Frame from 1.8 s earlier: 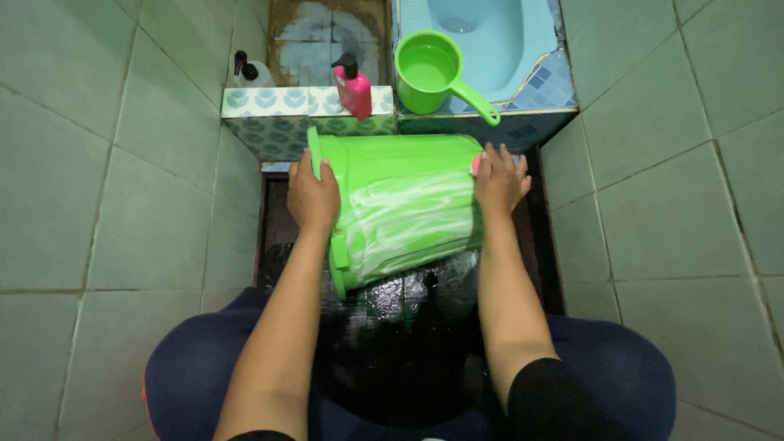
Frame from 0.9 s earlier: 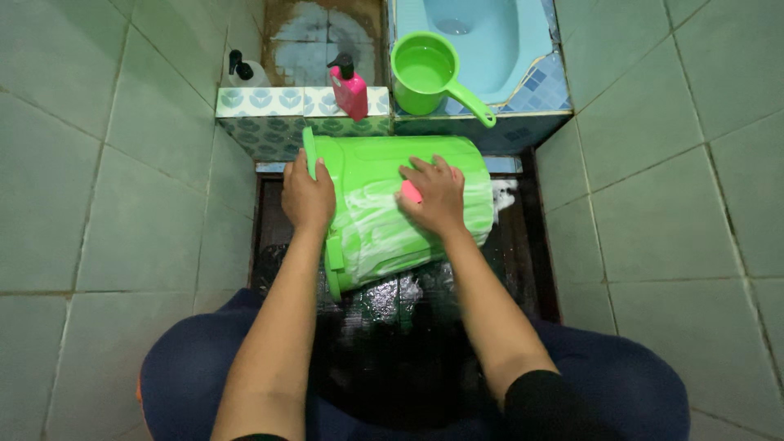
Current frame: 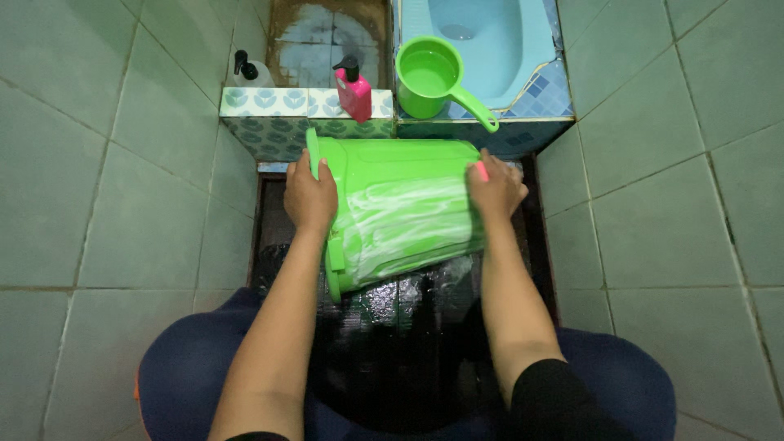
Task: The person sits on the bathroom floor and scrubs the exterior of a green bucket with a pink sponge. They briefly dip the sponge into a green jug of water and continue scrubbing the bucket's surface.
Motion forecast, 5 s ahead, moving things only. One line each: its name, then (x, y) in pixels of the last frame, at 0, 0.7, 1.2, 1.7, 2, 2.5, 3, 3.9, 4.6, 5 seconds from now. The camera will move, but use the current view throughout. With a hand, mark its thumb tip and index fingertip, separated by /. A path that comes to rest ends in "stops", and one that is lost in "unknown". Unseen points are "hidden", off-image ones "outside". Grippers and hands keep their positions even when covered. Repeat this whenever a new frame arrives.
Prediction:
pink scrub brush: (492, 175) (465, 191) (491, 191) (447, 200) (422, 205) (482, 185) (473, 191) (428, 186) (406, 193) (494, 185)
right hand: (467, 167)/(479, 149) (439, 179)/(457, 161) (462, 175)/(485, 159) (430, 188)/(443, 166) (404, 194)/(416, 171) (465, 169)/(477, 152) (448, 171)/(457, 156) (400, 177)/(408, 156) (386, 195)/(387, 176) (473, 169)/(479, 154)

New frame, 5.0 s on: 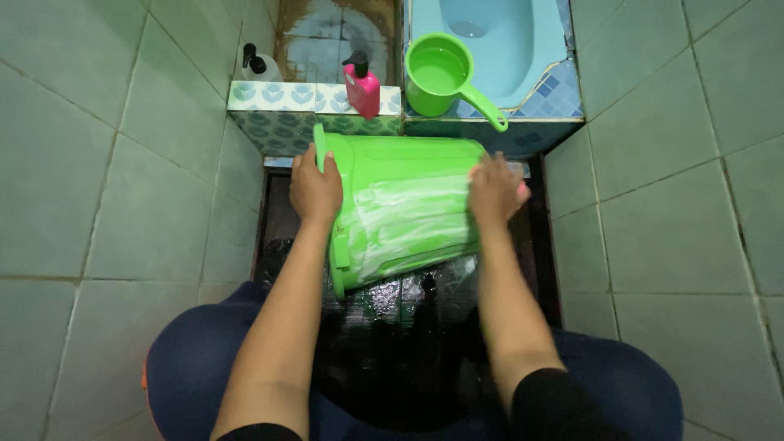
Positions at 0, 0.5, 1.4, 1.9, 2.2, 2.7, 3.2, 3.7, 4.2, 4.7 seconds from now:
pink scrub brush: (500, 184) (504, 182) (413, 211) (430, 192) (423, 184) (370, 190) (375, 194) (362, 194) (371, 188) (387, 184)
right hand: (480, 167)/(486, 152) (483, 168)/(490, 150) (396, 202)/(405, 179) (412, 172)/(420, 164) (391, 185)/(402, 157) (349, 181)/(355, 159) (355, 189)/(359, 168) (346, 187)/(351, 165) (346, 178)/(352, 157) (360, 174)/(370, 160)

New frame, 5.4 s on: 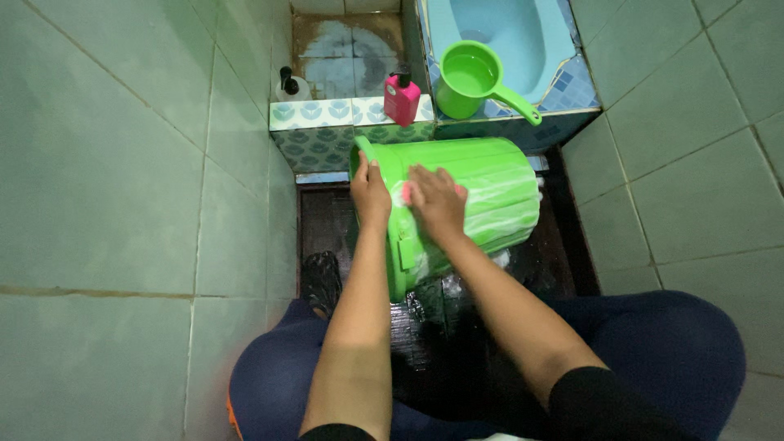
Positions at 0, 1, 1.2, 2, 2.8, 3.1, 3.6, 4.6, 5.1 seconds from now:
pink scrub brush: (432, 194) (429, 202) (441, 196) (434, 205) (434, 224) (452, 225) (447, 225) (509, 186) (448, 188)
right hand: (410, 187)/(411, 167) (411, 201)/(415, 174) (417, 194)/(426, 172) (411, 211)/(407, 187) (417, 224)/(415, 203) (432, 224)/(430, 203) (430, 219)/(440, 192) (492, 174)/(496, 158) (437, 186)/(436, 165)

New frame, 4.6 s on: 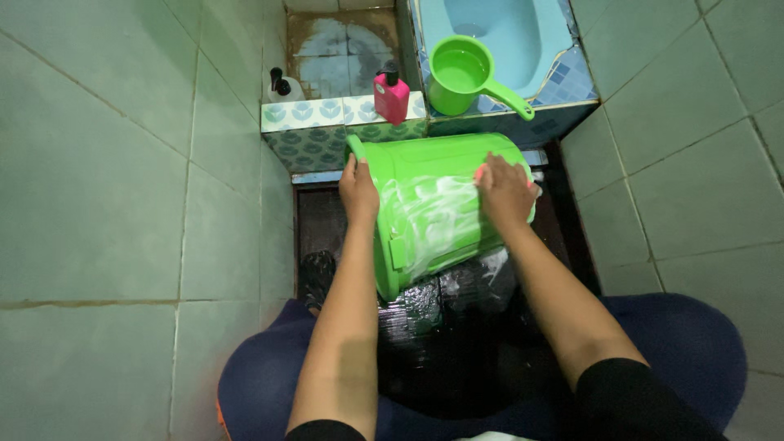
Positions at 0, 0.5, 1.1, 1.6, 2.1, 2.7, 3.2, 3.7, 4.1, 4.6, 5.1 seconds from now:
pink scrub brush: (502, 181) (439, 186) (478, 182) (526, 167) (460, 201) (440, 214) (481, 210) (527, 188) (424, 195) (492, 176) (430, 185)
green bucket: (439, 206) (440, 206) (440, 209) (451, 205) (453, 201) (455, 202) (453, 203) (453, 205) stops
left hand: (362, 160)/(356, 152) (364, 160)/(358, 152) (365, 160)/(356, 150) (369, 160)/(359, 158) (378, 162)/(355, 150) (379, 162)/(359, 150) (378, 161)/(355, 149) (378, 160)/(356, 154) (375, 161)/(359, 155) (377, 164)/(351, 152) (379, 165)/(373, 154)
right hand: (484, 170)/(489, 154) (428, 184)/(427, 162) (466, 174)/(470, 152) (511, 163)/(517, 139) (445, 203)/(445, 174) (424, 220)/(423, 192) (467, 210)/(482, 181) (520, 184)/(540, 162) (413, 196)/(412, 169) (479, 169)/(489, 146) (426, 196)/(437, 158)

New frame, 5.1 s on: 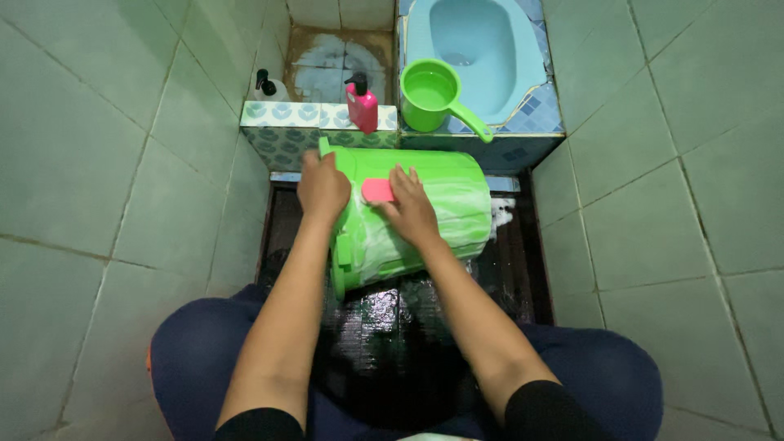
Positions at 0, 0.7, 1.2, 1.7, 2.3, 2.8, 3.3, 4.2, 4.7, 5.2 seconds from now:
pink scrub brush: (382, 191) (411, 194) (415, 142) (414, 125) (413, 122) (409, 118) (409, 115) (391, 114) (331, 92) (347, 88)
green bucket: (403, 217) (420, 201) stops
left hand: (335, 166)/(332, 157) (397, 196)/(403, 186) (409, 156)/(408, 138) (417, 144)/(415, 119) (420, 138)/(411, 113) (420, 135)/(403, 113) (421, 133)/(403, 109) (394, 133)/(393, 113) (326, 82)/(333, 79) (344, 80)/(345, 72)
right hand: (378, 201)/(392, 166) (448, 158)/(454, 142) (430, 66)/(427, 62) (429, 63)/(433, 70) (437, 75)/(444, 86) (420, 57)/(422, 75) (434, 77)/(441, 81) (396, 58)/(402, 71) (378, 74)/(375, 78) (382, 77)/(371, 82)

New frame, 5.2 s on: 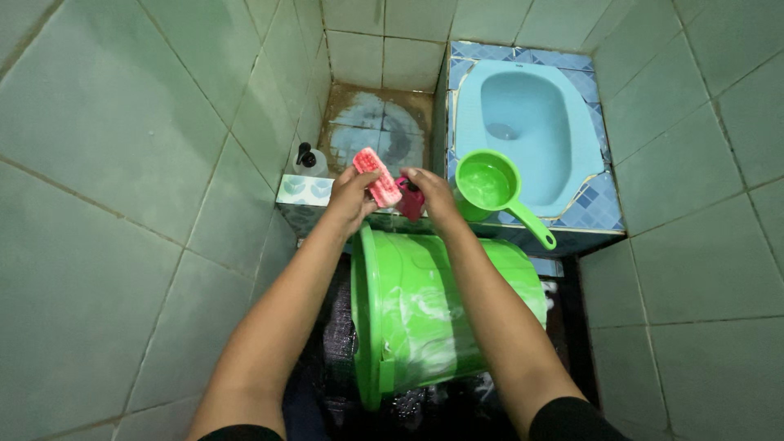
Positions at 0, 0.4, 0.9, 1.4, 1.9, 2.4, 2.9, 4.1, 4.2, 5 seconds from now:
pink scrub brush: (377, 178) (380, 171) (380, 173) (384, 179) (392, 189) (393, 198) (394, 208) (425, 213) (429, 229) (439, 297)
green bucket: (446, 311) (446, 311) (446, 311) (446, 311) (446, 311) (446, 311) (446, 311) (446, 311) (446, 311) (403, 302)
left hand: (376, 172)/(377, 163) (380, 167)/(378, 160) (379, 171)/(374, 161) (386, 176)/(378, 166) (393, 186)/(381, 171) (391, 195)/(388, 181) (391, 204)/(393, 191) (424, 212)/(442, 196) (427, 229)/(442, 221) (352, 272)/(333, 250)
right hand: (413, 172)/(401, 173) (415, 169)/(400, 172) (414, 170)/(400, 173) (413, 170)/(399, 173) (411, 170)/(397, 174) (412, 169)/(398, 172) (416, 165)/(403, 168) (460, 212)/(458, 222) (467, 199)/(458, 209) (449, 317)/(439, 291)

